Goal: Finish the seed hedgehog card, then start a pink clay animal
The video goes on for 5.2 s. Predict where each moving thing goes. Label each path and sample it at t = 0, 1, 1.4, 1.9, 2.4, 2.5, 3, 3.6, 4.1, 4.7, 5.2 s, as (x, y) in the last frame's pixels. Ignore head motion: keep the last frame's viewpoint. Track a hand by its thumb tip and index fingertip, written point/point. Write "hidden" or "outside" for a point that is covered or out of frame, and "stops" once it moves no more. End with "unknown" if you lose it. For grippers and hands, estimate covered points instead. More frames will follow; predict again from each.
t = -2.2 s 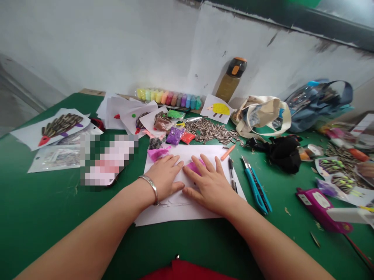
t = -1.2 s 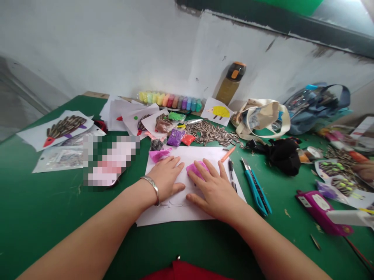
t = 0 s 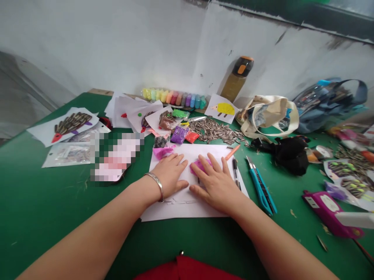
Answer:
right hand: (191, 185)/(192, 164) (199, 175)/(200, 158) (201, 171)/(203, 156) (204, 172)/(203, 158) (207, 171)/(208, 162) (206, 172)/(207, 163) (204, 174)/(205, 163) (199, 179)/(200, 164) (197, 178)/(199, 159) stops

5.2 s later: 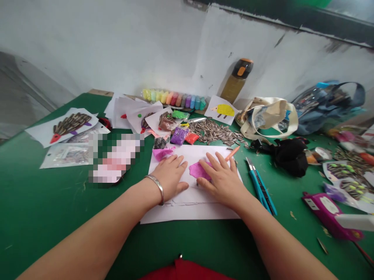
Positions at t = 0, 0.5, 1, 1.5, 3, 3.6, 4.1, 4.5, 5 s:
right hand: (199, 178)/(200, 161) (197, 182)/(199, 163) (196, 182)/(199, 164) (196, 181)/(199, 164) (207, 183)/(208, 164) (204, 182)/(205, 163) (200, 183)/(201, 165) (195, 190)/(194, 169) (192, 188)/(192, 168)

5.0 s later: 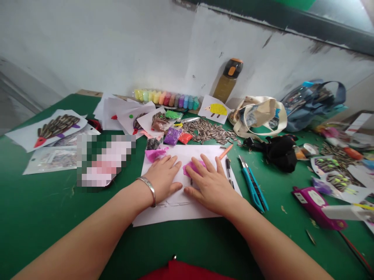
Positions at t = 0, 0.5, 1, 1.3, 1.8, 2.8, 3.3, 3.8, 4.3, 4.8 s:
right hand: (185, 188)/(185, 168) (184, 188)/(184, 168) (183, 194)/(182, 171) (185, 194)/(183, 173) (185, 190)/(184, 167) (187, 184)/(190, 163) (191, 183)/(193, 164) (188, 185)/(191, 164) (191, 183)/(195, 164) (199, 180)/(202, 161)

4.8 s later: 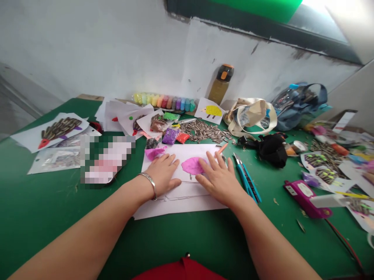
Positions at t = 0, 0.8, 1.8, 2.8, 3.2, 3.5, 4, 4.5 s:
right hand: (196, 175)/(199, 159) (201, 174)/(204, 161) (198, 174)/(201, 160) (195, 177)/(196, 162) (193, 177)/(195, 161) (190, 180)/(192, 164) (192, 176)/(195, 162) (195, 175)/(197, 161)

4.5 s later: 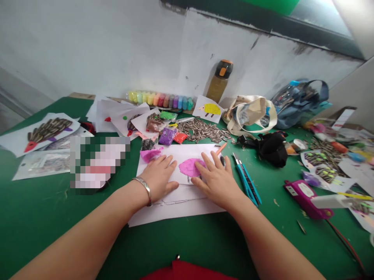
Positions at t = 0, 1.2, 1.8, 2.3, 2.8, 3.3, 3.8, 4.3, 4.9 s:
right hand: (193, 178)/(195, 162) (190, 174)/(193, 160) (191, 171)/(193, 157) (200, 181)/(199, 168) (198, 181)/(197, 170) (201, 180)/(200, 170) (203, 182)/(201, 174) (204, 179)/(200, 170) (193, 174)/(194, 158)

